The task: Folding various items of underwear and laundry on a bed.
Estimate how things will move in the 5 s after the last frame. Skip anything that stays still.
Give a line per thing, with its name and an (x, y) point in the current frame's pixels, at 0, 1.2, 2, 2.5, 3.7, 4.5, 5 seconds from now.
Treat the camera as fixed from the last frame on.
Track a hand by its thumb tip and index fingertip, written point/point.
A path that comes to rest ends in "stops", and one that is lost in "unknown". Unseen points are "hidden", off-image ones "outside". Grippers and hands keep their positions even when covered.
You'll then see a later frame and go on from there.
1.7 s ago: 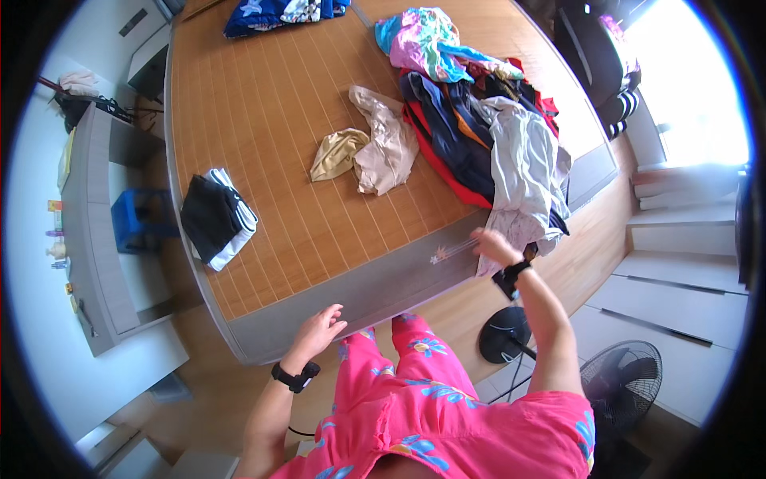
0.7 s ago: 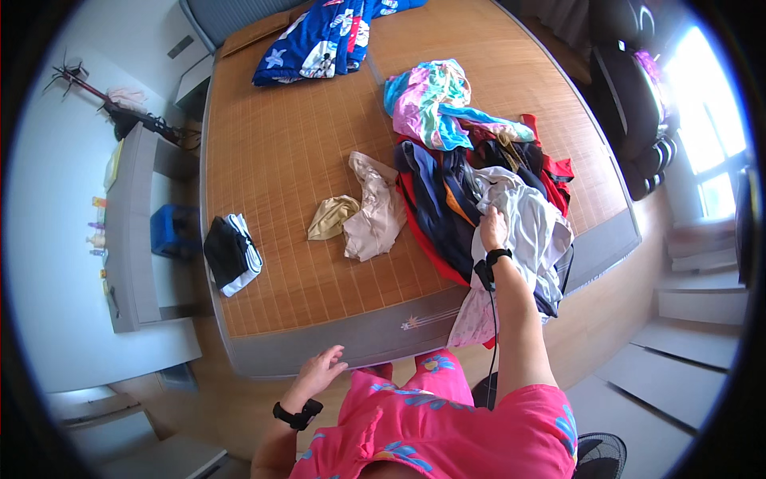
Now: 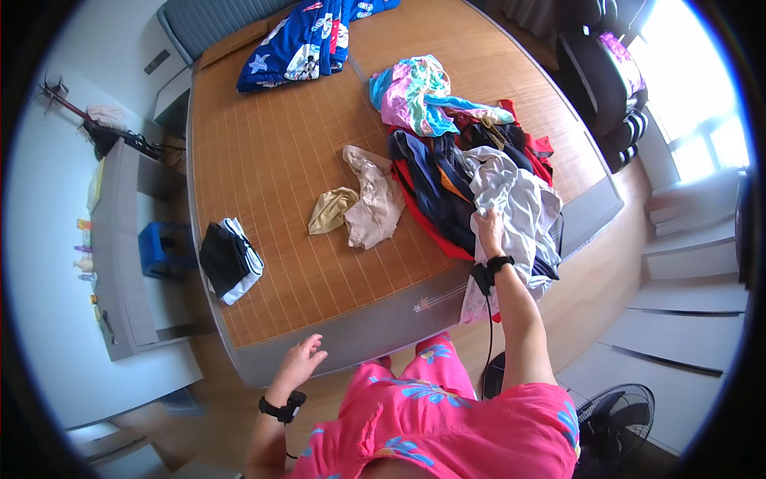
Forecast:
white patterned pajama pants: (509, 222) (122, 383) (151, 370) (185, 369) hidden hidden (201, 396)
right hand: (476, 216)/(486, 213) (248, 36)/(238, 39) (298, 93)/(261, 86) (343, 219)/(315, 215) unknown

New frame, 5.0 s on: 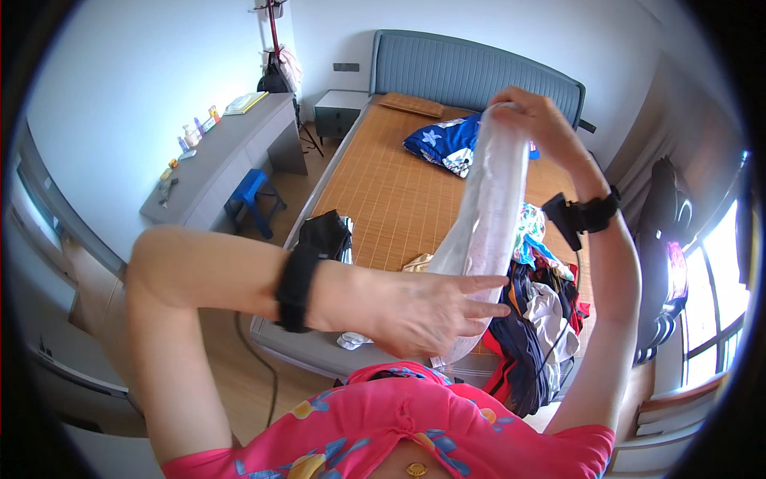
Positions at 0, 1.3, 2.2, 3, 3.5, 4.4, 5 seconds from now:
white patterned pajama pants: (488, 228) (451, 245) (430, 282) (429, 293) (420, 288) (418, 278) (414, 265)
left hand: (439, 345)/(446, 335) (419, 226)/(409, 201) (418, 224)/(428, 242) (416, 258)/(419, 277) (399, 237)/(406, 251) (377, 225)/(382, 232) (301, 183)/(312, 186)
right hand: (481, 113)/(478, 109) (535, 188)/(529, 183) (476, 281)/(464, 268) (460, 254)/(449, 264) (458, 269)/(443, 269) (478, 270)/(479, 252) (498, 252)/(490, 257)

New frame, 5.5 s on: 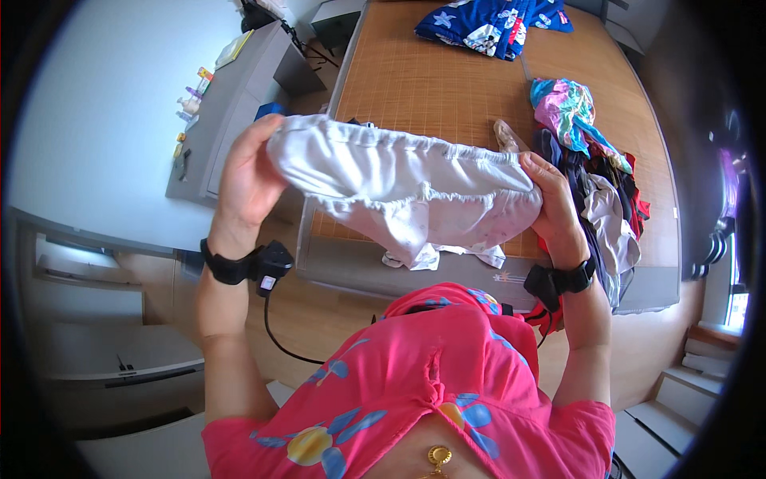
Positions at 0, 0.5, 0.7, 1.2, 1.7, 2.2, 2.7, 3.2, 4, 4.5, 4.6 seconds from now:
white patterned pajama pants: (407, 189) (412, 224) (418, 222) (450, 186) (457, 186) (456, 206) (458, 205) (467, 213) (436, 220) stops
left hand: (280, 115)/(300, 112) (395, 144)/(403, 162) (434, 151)/(441, 157) (417, 206)/(423, 220) (381, 157)/(401, 161) (405, 219)/(429, 163) (383, 194)/(406, 165) (373, 199)/(393, 167) (348, 231)/(354, 154) (355, 216)/(357, 157) (355, 213)/(355, 158)
right hand: (526, 155)/(512, 160) (452, 245)/(455, 168) (432, 206)/(421, 201) (491, 128)/(463, 134) (555, 140)/(527, 130) (540, 165)/(518, 156) (546, 167)/(525, 156) (544, 171)/(519, 160) (541, 191)/(516, 184) (532, 192)/(510, 188) (529, 194)/(508, 191)

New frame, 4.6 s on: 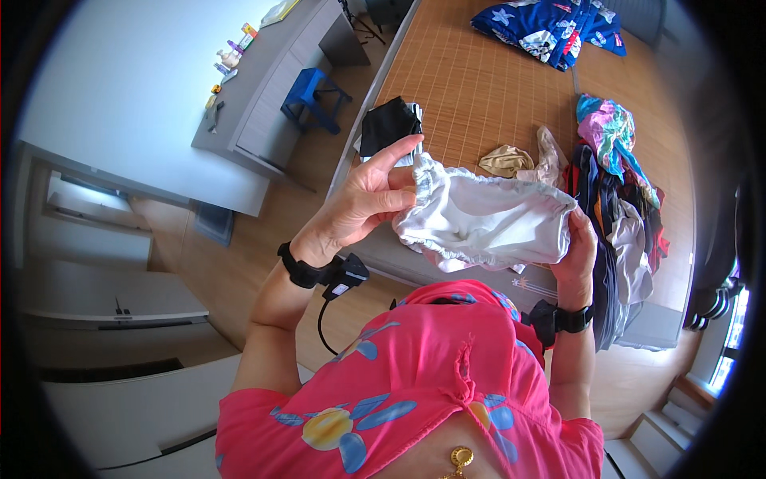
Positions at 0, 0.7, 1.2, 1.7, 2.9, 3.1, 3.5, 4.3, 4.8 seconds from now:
white patterned pajama pants: (488, 219) (454, 222) (456, 219) (454, 226) (266, 193) (235, 201) (303, 178) (394, 211) (394, 211)
left hand: (413, 195)/(417, 137) (387, 186)/(388, 187) (346, 178)/(358, 190) (328, 177)/(402, 189) (137, 179)/(123, 162) (124, 167)/(96, 151) (249, 149)/(254, 132) (471, 258)/(473, 233) (500, 276)/(496, 253)
right hand: (575, 208)/(556, 201) (542, 220)/(540, 215) (578, 212)/(578, 208) (573, 211)/(573, 207) (528, 252)/(523, 249) (520, 250)/(515, 246) (510, 272)/(507, 267) (571, 288)/(568, 285) (615, 286)/(634, 291)

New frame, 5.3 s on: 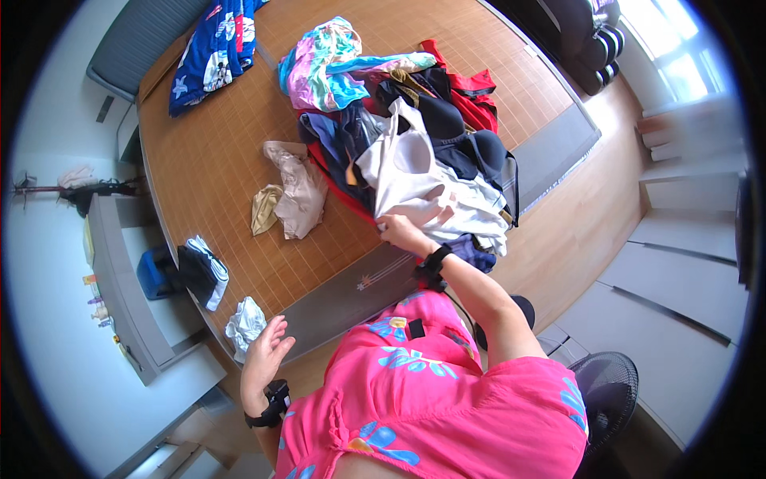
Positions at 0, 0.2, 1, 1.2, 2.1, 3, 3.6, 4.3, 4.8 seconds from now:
pale pink bra: (416, 182) (412, 179) (408, 187) (411, 186) (406, 190) (286, 243) (261, 289) (279, 318) (189, 323)
black bra: (464, 141) (464, 141) (464, 141) (464, 141) (464, 141) (464, 141) (436, 124) (209, 204) (169, 349)
left hand: (292, 340)/(281, 318) (292, 334)/(283, 311) (286, 345)/(274, 323) (284, 347)/(273, 324) (293, 338)/(283, 314) (240, 258)/(241, 241) (224, 300)/(228, 287) (265, 306)/(272, 295) (159, 345)/(161, 328)
right hand: (383, 234)/(380, 234) (381, 237)/(375, 232) (450, 182)/(458, 185) (453, 186)/(460, 188) (427, 169)/(447, 167) (354, 187)/(350, 175) (459, 157)/(468, 143) (257, 191)/(249, 163) (223, 365)/(193, 343)

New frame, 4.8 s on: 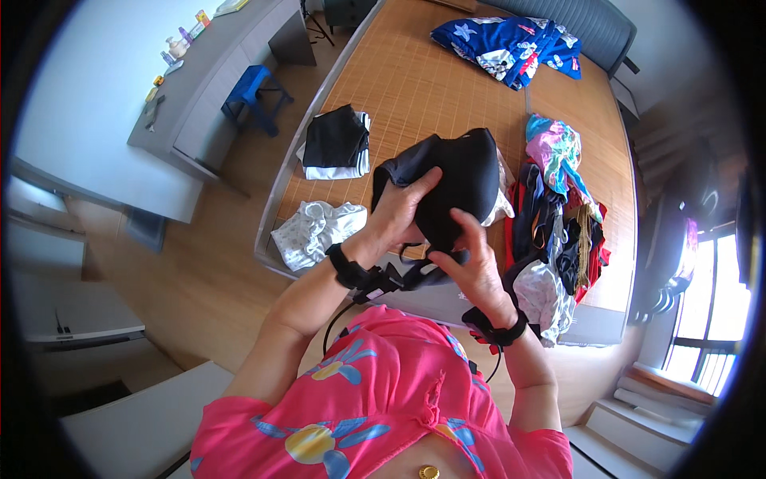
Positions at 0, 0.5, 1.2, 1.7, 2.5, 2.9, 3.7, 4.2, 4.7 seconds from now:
pale pink bra: (499, 198) (409, 265) (524, 236) (482, 250) (443, 188) (444, 207) (473, 220) (478, 280) (491, 210)
black bra: (452, 182) (460, 198) (525, 190) (531, 166) (550, 194) (544, 188) (457, 218) (452, 256) (486, 254)
left hand: (431, 160)/(443, 154) (445, 192)/(440, 174) (492, 180)/(487, 162) (526, 219)/(518, 178) (440, 188)/(436, 145) (432, 189)/(445, 168) (457, 192)/(424, 140) (476, 211)/(476, 175) (400, 195)/(398, 183)
right hand: (442, 252)/(464, 208) (470, 184)/(461, 181) (549, 192)/(555, 166) (521, 209)/(524, 179) (590, 205)/(578, 189) (575, 191)/(558, 175) (492, 208)/(529, 169) (446, 257)/(459, 199) (520, 229)/(522, 216)

